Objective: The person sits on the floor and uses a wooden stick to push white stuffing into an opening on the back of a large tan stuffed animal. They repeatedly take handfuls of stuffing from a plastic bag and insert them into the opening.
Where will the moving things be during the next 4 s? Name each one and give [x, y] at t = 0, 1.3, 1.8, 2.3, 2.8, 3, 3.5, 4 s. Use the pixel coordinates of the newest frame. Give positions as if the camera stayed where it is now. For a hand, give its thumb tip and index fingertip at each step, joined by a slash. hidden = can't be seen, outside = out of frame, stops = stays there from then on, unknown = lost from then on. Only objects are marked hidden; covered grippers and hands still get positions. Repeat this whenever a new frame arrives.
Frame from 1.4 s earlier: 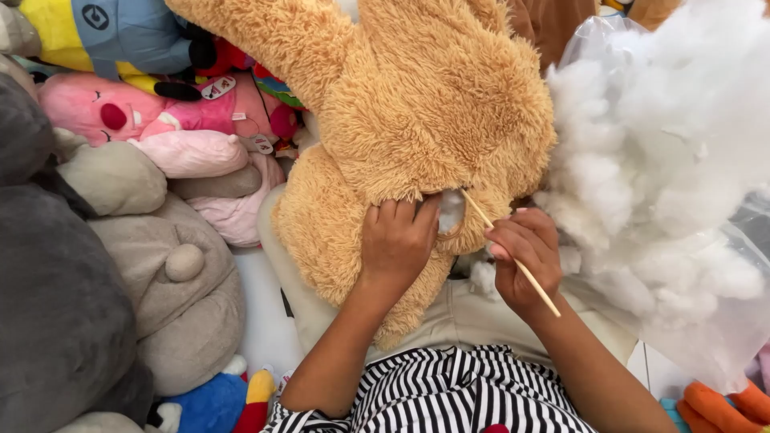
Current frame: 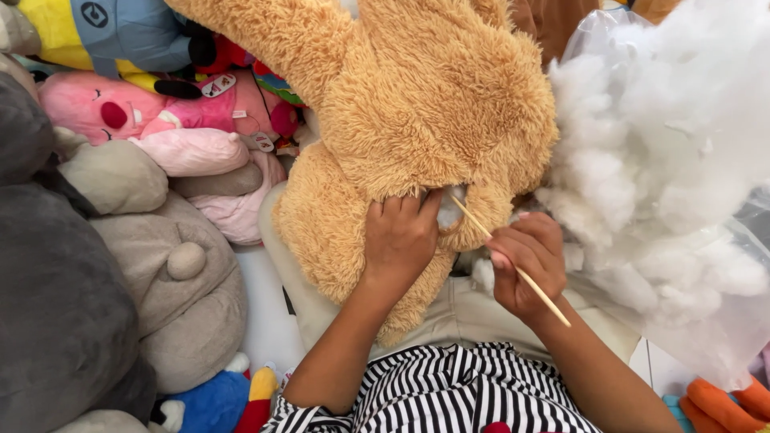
wooden stick: [510, 260] [484, 238] [506, 259] [489, 241] [496, 252] [487, 248] [610, 258] [512, 251]
left hand: [426, 212]/[439, 190] [429, 215]/[445, 193] [429, 215]/[440, 194] [432, 213]/[449, 195] [433, 213]/[452, 193] [435, 214]/[445, 199] [453, 214]/[464, 195] [502, 289]/[501, 251]
right hand: [491, 261]/[483, 242] [469, 233]/[462, 222] [488, 258]/[482, 244] [472, 235]/[463, 227] [482, 253]/[471, 246] [473, 245]/[468, 241] [644, 231]/[629, 247] [522, 272]/[520, 253]

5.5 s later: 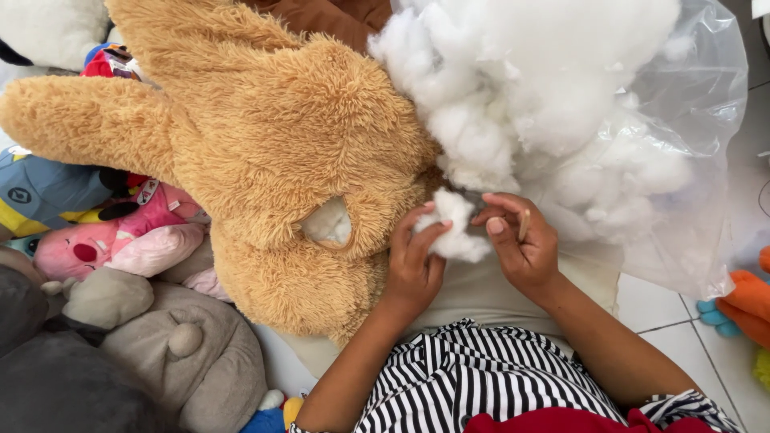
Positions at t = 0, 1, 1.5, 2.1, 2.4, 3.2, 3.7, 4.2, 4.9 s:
wooden stick: [523, 226] [526, 211] [492, 224] [498, 226] [489, 236] [327, 227] [412, 244] [359, 252] [352, 255]
small tuft of white stuffing: [452, 227] [453, 218] [452, 227] [452, 236] [434, 260] [313, 237] [310, 235] hidden hidden
left hand: [439, 239]/[446, 223] [461, 234]/[457, 231] [455, 234]/[449, 238] [448, 241]/[446, 232] [432, 269]/[429, 239] [285, 235]/[289, 224] [306, 239]/[300, 229] [304, 232]/[299, 228] [311, 239]/[312, 223]
right hand: [495, 217]/[487, 197] [484, 220]/[481, 213] [456, 229]/[456, 223] [466, 234]/[458, 230] [453, 245]/[449, 237] [328, 225]/[309, 211] [407, 250]/[396, 215] [329, 254]/[331, 232] [328, 253]/[324, 236]

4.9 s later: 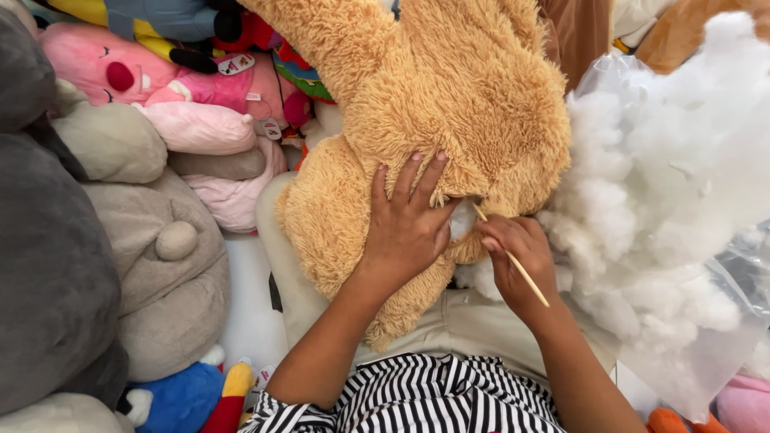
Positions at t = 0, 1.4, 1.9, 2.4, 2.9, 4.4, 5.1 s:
wooden stick: [509, 254] [506, 247] [545, 277] [542, 260] [520, 255] [517, 273] [510, 272]
right hand: [485, 240]/[479, 222] [483, 232]/[479, 222] [513, 257]/[501, 250] [518, 244]/[502, 238] [496, 238]/[486, 233] [494, 258]/[485, 250] [489, 259]/[482, 251]

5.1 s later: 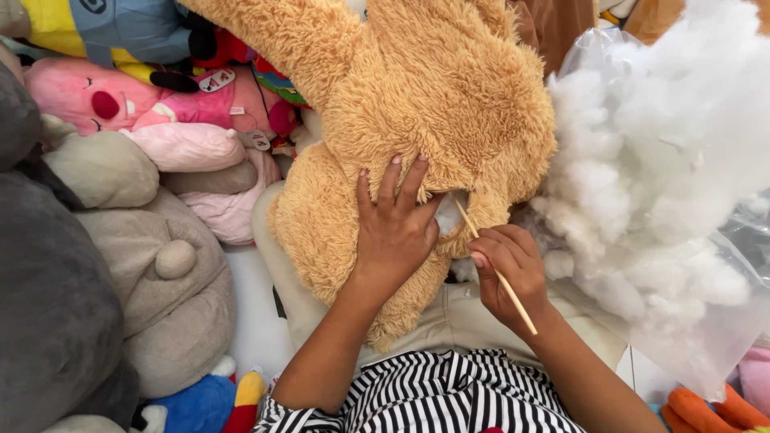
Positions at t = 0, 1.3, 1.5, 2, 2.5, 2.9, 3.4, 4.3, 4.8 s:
wooden stick: [494, 266] [511, 255] [603, 253] [533, 253] [503, 254] [590, 299] [714, 268] hidden hidden
large tan stuffed animal: [421, 129] [425, 133] [432, 134] [440, 130] stops
large mass of white stuffing: [659, 150] [659, 150] [659, 150] [659, 150] [659, 150] [659, 150] [659, 150] [669, 232] [638, 255]
left hand: [433, 210]/[439, 200] [433, 214]/[434, 206] [437, 212]/[439, 203] [493, 271]/[496, 271] [505, 288]/[488, 244] [528, 299]/[526, 255] [565, 203]/[540, 187] [584, 268]/[581, 247] [539, 268]/[526, 259]
right hand: [472, 255]/[467, 247] [485, 241]/[478, 235] [588, 244]/[540, 232] [527, 254]/[523, 249] [504, 264]/[495, 255] [591, 297]/[574, 274] [703, 267]/[706, 228] [675, 211]/[658, 198] [670, 297]/[668, 315]

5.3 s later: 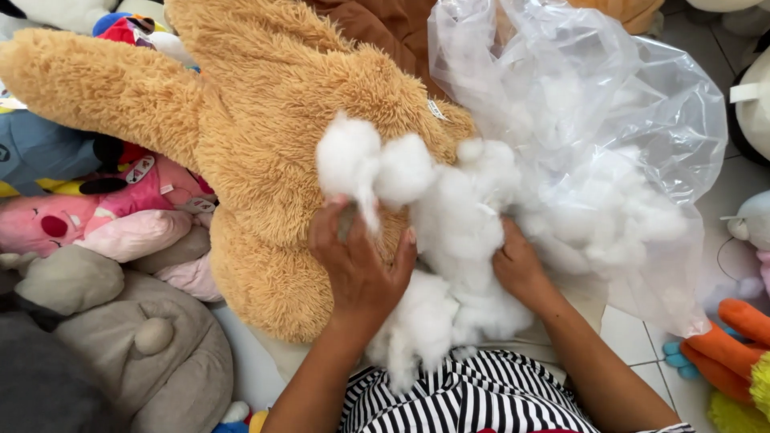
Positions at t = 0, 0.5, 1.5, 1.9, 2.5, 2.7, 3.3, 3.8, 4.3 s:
wooden stick: hidden [541, 205] [466, 200] [480, 195] [498, 205] [510, 206] [489, 244] [470, 237] [453, 239]
large mass of white stuffing: [451, 241] [480, 218] [472, 201] [481, 201] [474, 211] [470, 218] [475, 207] [480, 204] [480, 202]
left hand: [410, 233]/[363, 210] [474, 194]/[477, 171] [426, 318]/[385, 270] [431, 289]/[416, 254] [436, 256]/[426, 216] [421, 248]/[414, 224] [428, 248]/[418, 223] [442, 239]/[435, 218] [449, 244]/[448, 216]
right hand: [495, 241]/[485, 221] [528, 216]/[534, 176] [477, 210]/[470, 177] [478, 205]/[469, 182] [466, 182]/[461, 158] [481, 175]/[475, 153] [461, 230]/[458, 216] [463, 235]/[456, 228] [463, 237]/[451, 235]

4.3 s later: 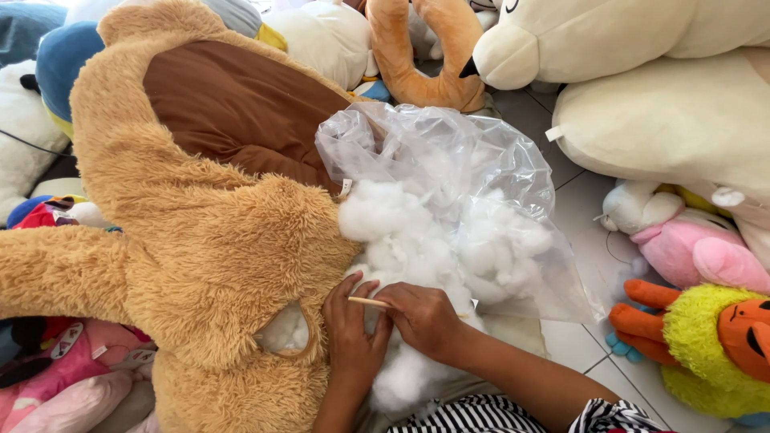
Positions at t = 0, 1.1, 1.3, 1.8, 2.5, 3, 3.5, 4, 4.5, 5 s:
wooden stick: [380, 303] [412, 279] [383, 293] [335, 318] [338, 306] [302, 330] [321, 320] [314, 322] [306, 327] [313, 319]
large tan stuffed animal: [229, 265] [229, 265] [229, 265] [229, 265] [215, 287] stops
left hand: [383, 309]/[373, 285] [375, 322]/[344, 286] [369, 324]/[350, 306] [321, 366]/[313, 370] [260, 375]/[257, 372] [253, 376]/[253, 367] [254, 374]/[255, 365] [255, 372]/[257, 365] [258, 369]/[258, 362] [258, 364]/[252, 364]
right hand: [388, 299]/[378, 301] [394, 285]/[389, 274] [368, 310]/[364, 305] [327, 334]/[330, 336] [315, 269]/[314, 278] [288, 339]/[298, 332] [307, 324]/[314, 324] [299, 325]/[309, 328] [294, 328]/[302, 334] [299, 322]/[299, 324]

